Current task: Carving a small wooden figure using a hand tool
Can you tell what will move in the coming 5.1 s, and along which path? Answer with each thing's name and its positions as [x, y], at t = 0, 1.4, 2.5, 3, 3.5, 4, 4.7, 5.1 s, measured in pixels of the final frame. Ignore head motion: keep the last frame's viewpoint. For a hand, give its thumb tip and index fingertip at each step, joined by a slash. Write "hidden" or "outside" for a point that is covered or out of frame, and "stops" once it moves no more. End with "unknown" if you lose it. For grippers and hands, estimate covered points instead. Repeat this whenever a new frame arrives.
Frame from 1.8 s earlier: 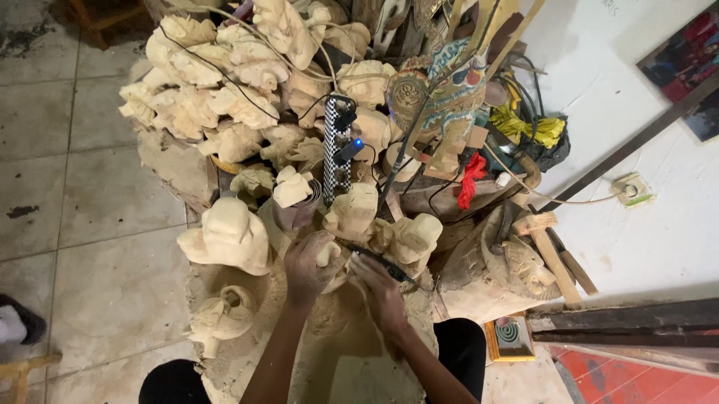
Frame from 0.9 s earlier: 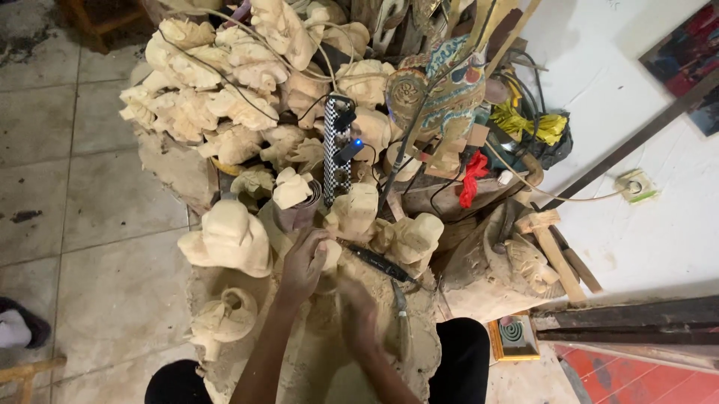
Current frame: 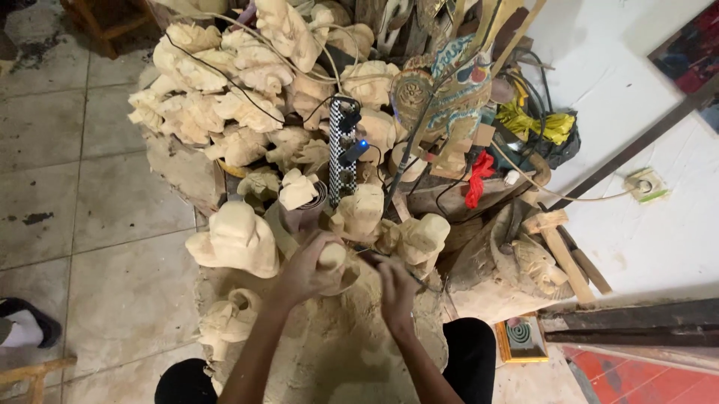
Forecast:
small piece of sandpaper: [372, 260] [340, 257] [348, 243] [360, 242] [361, 241] [359, 252] [356, 268] [348, 262]
left hand: [346, 272]/[343, 243] [320, 231]/[321, 225] [354, 277]/[325, 236] [353, 283]/[325, 247] [348, 288]/[322, 252] [352, 290]/[333, 255] [318, 258]/[315, 238] [321, 255]/[324, 249]
right hand: [381, 265]/[371, 256] [342, 270]/[335, 254] [351, 261]/[340, 252] [360, 254]/[350, 245] [361, 250]/[355, 237] [373, 246]/[359, 235] [357, 284]/[356, 270] [347, 281]/[341, 263]

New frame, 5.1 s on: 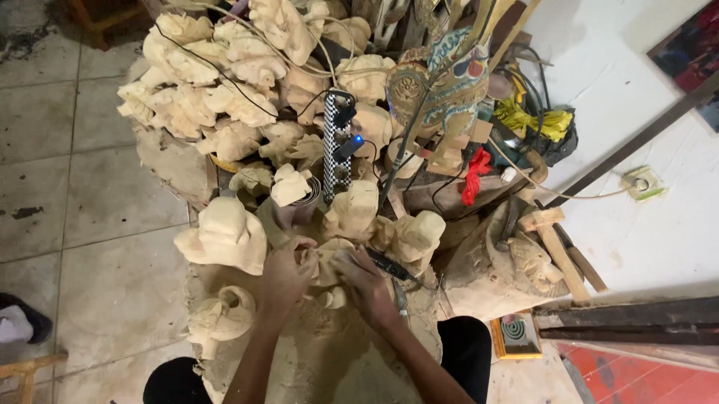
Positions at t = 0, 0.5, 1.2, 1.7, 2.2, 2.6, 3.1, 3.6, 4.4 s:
small piece of sandpaper: [340, 260] [331, 276] [352, 262] [350, 252] [356, 249] [349, 261] [355, 256] [358, 262] [357, 278]
left hand: [312, 253]/[315, 247] [322, 249]/[327, 237] [321, 250]/[328, 237] [322, 265]/[321, 241] [344, 290]/[322, 246] [349, 295]/[326, 248] [354, 291]/[341, 258] [351, 285]/[344, 254] [349, 294]/[340, 254]
right hand: [339, 279]/[333, 261] [338, 294]/[329, 281] [341, 289]/[338, 268] [351, 268]/[342, 252] [354, 266]/[347, 254] [344, 277]/[342, 272] [360, 265]/[348, 255] [363, 273]/[351, 266] [363, 288]/[348, 280]

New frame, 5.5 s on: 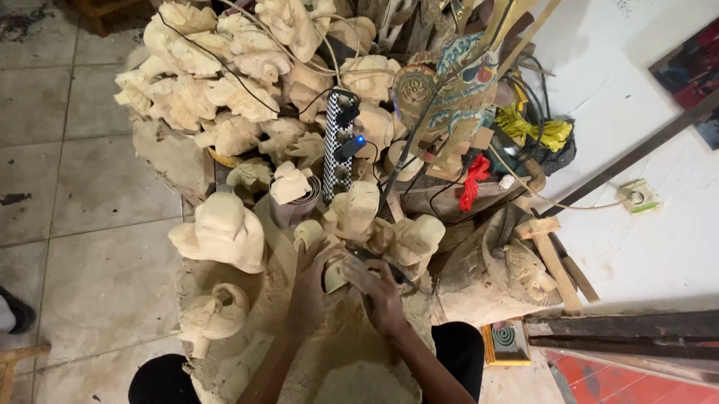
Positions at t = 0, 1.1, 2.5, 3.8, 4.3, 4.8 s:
carved wooden puppet head with curved crest: [329, 267] [328, 264] [325, 273] [312, 271] [321, 266] [328, 270]
small piece of sandpaper: [349, 266] [361, 258] [346, 263] [326, 280] [354, 257] [345, 266]
left hand: [355, 284]/[342, 251] [350, 278]/[333, 250] [346, 285]/[332, 251] [334, 296]/[322, 259] [343, 282]/[323, 253] [353, 293]/[332, 243]
right hand: [355, 280]/[344, 270] [364, 268]/[355, 258] [353, 274]/[340, 265] [341, 297]/[320, 288] [361, 267]/[352, 255] [347, 279]/[340, 264]

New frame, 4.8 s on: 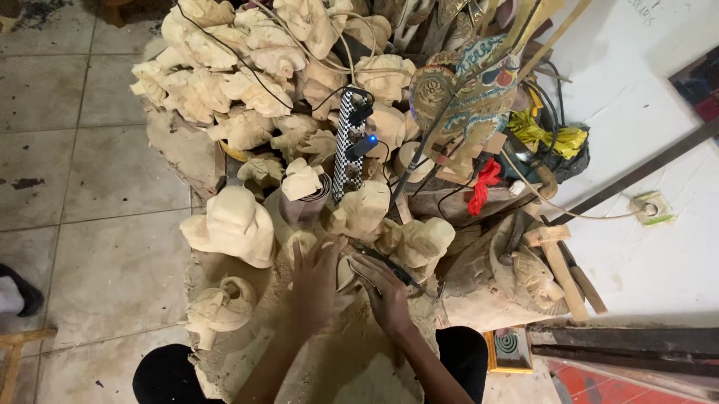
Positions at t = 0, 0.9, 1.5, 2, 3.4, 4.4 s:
small piece of sandpaper: [355, 265] [356, 260] [349, 261] [369, 261] [351, 267] [351, 276]
left hand: [361, 292]/[342, 241] [340, 297]/[336, 247] [343, 293]/[335, 248] [352, 297]/[329, 232] [342, 289]/[331, 252] [343, 294]/[334, 255]
right hand: [357, 278]/[350, 262] [361, 274]/[353, 258] [356, 274]/[346, 260] [373, 265]/[365, 253] [360, 277]/[354, 267] [361, 291]/[348, 290]

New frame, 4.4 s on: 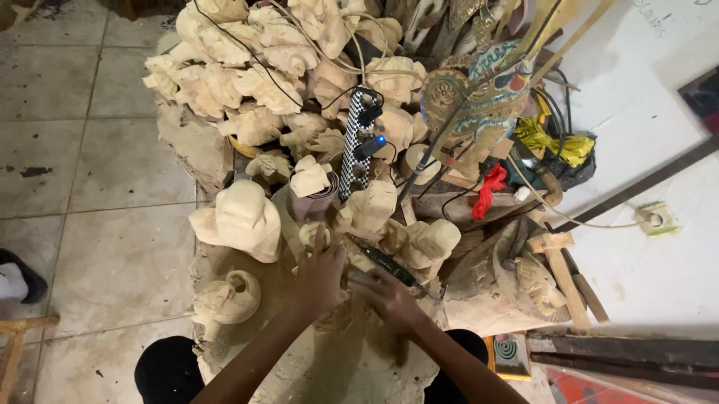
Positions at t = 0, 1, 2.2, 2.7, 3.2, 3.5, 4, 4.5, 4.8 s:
small piece of sandpaper: [356, 277] [358, 278] [377, 261] [351, 285] [350, 285] [377, 265] [375, 263] [386, 254] [378, 252]
left hand: [346, 294]/[339, 256] [344, 297]/[342, 247] [347, 299]/[341, 244] [335, 300]/[334, 246] [334, 299]/[332, 246] [332, 298]/[332, 249] [330, 303]/[334, 244] [331, 274]/[332, 265] [327, 246]/[326, 251]
right hand: [366, 292]/[352, 290] [361, 291]/[363, 280] [376, 272]/[370, 267] [349, 296]/[341, 288] [344, 295]/[349, 301] [373, 280]/[371, 280] [375, 275]/[369, 268] [390, 261]/[381, 245] [383, 243]/[378, 228]

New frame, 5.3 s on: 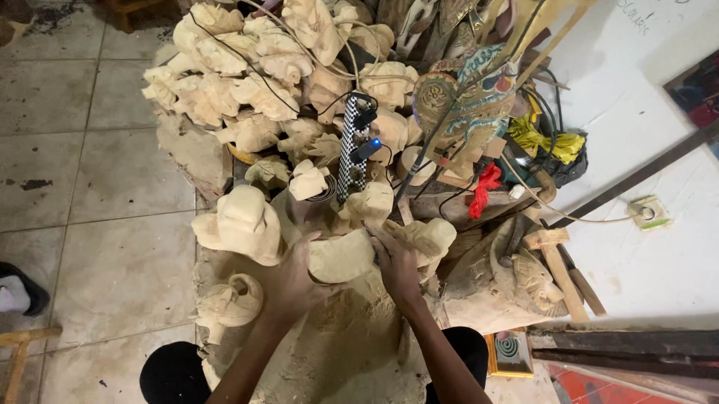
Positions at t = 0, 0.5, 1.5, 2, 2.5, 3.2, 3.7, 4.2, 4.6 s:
carved wooden puppet head with curved crest: [339, 258] [330, 258] [329, 251] [332, 245] [332, 244] [331, 243] [330, 245] [334, 241] [336, 247]
small piece of sandpaper: [364, 244] [349, 240] [348, 237] [357, 239] [356, 230] [355, 228] [346, 236] [348, 242] [366, 234]
left hand: [347, 297]/[312, 235] [349, 281]/[323, 241] [354, 275]/[320, 237] [340, 285]/[324, 252] [335, 263]/[311, 240] [339, 273]/[316, 246] [339, 285]/[307, 258] [312, 267]/[296, 266] [367, 243]/[338, 223]
right hand: [375, 237]/[371, 227] [349, 255]/[343, 248] [341, 252]/[333, 240] [355, 258]/[347, 244] [353, 250]/[346, 240] [349, 242]/[343, 248] [344, 252]/[343, 261] [351, 259]/[347, 254] [368, 243]/[359, 252]

